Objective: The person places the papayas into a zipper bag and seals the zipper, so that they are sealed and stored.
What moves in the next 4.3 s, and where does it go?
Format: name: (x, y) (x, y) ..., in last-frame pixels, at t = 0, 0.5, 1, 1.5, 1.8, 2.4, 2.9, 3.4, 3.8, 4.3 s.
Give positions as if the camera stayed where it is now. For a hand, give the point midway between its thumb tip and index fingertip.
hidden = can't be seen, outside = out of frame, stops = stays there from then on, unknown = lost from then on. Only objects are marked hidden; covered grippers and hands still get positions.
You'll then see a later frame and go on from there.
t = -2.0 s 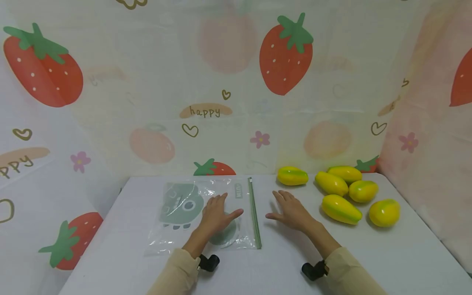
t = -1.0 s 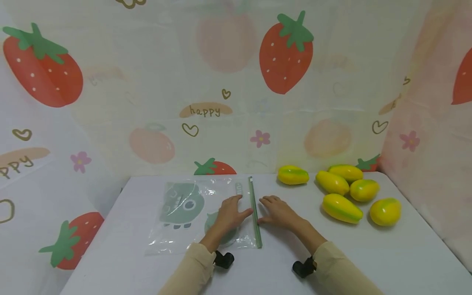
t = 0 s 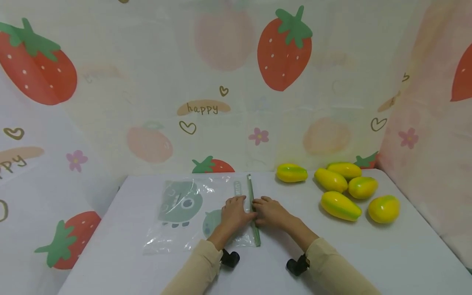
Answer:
left hand: (248, 201) (245, 201) (244, 207) (243, 206) (240, 209) (241, 213) stops
right hand: (249, 209) (248, 210) (248, 210) (248, 210) (248, 210) (247, 210) (250, 202) (275, 190) (301, 186) (318, 190)

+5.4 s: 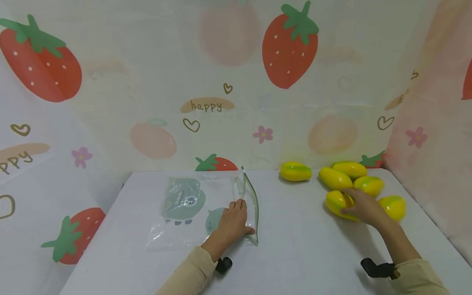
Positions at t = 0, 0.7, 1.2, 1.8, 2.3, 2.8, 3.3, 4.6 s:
yellow-green papaya: (344, 206) (342, 205) (341, 205) (336, 205) (326, 201) (313, 195) (301, 191) (264, 193)
right hand: (330, 198) (331, 200) (332, 199) (325, 197) (315, 192) (304, 185) (294, 182) (260, 184)

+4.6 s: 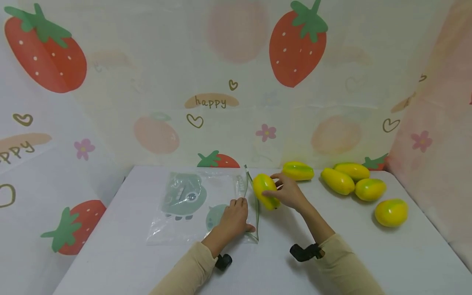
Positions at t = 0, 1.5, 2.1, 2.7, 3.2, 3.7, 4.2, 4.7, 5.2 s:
yellow-green papaya: (266, 192) (255, 196) (255, 196) (255, 197) (255, 197) (254, 198) (254, 196) (246, 189) (243, 188)
left hand: (246, 210) (245, 206) (241, 199) (242, 202) (241, 203) (240, 197) (241, 193) (243, 195) (242, 199)
right hand: (262, 182) (253, 187) (252, 186) (252, 187) (253, 187) (253, 187) (253, 188) (248, 184) (246, 185)

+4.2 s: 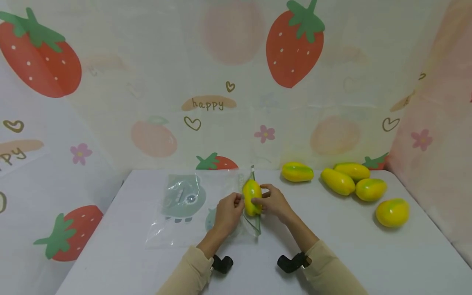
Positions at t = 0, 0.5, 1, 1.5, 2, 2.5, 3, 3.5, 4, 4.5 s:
yellow-green papaya: (253, 198) (246, 191) (243, 190) (243, 190) (242, 190) stops
right hand: (252, 190) (248, 186) (245, 187) (246, 187) (249, 185) (262, 175) (276, 164) (279, 165) (283, 167) (284, 168)

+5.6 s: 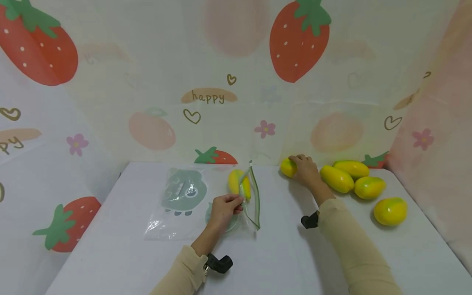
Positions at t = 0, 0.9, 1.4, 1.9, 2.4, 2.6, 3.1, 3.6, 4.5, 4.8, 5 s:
yellow-green papaya: (293, 168) (288, 169) (286, 175) (279, 178) (268, 181) (263, 182) (255, 186) (249, 189) (240, 187) stops
right hand: (284, 164) (281, 165) (279, 166) (275, 168) (264, 170) (261, 172) (255, 176) (249, 180) (245, 183) (249, 180) (256, 178)

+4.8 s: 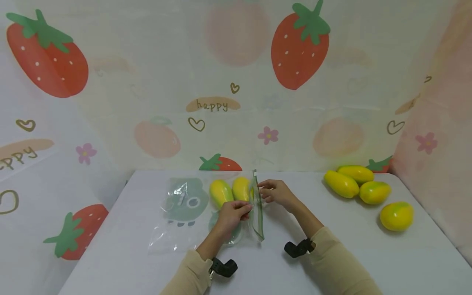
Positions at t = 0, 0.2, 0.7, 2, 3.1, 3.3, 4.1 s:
right hand: (254, 186) (260, 183) (276, 180) (317, 170) (327, 176) stops

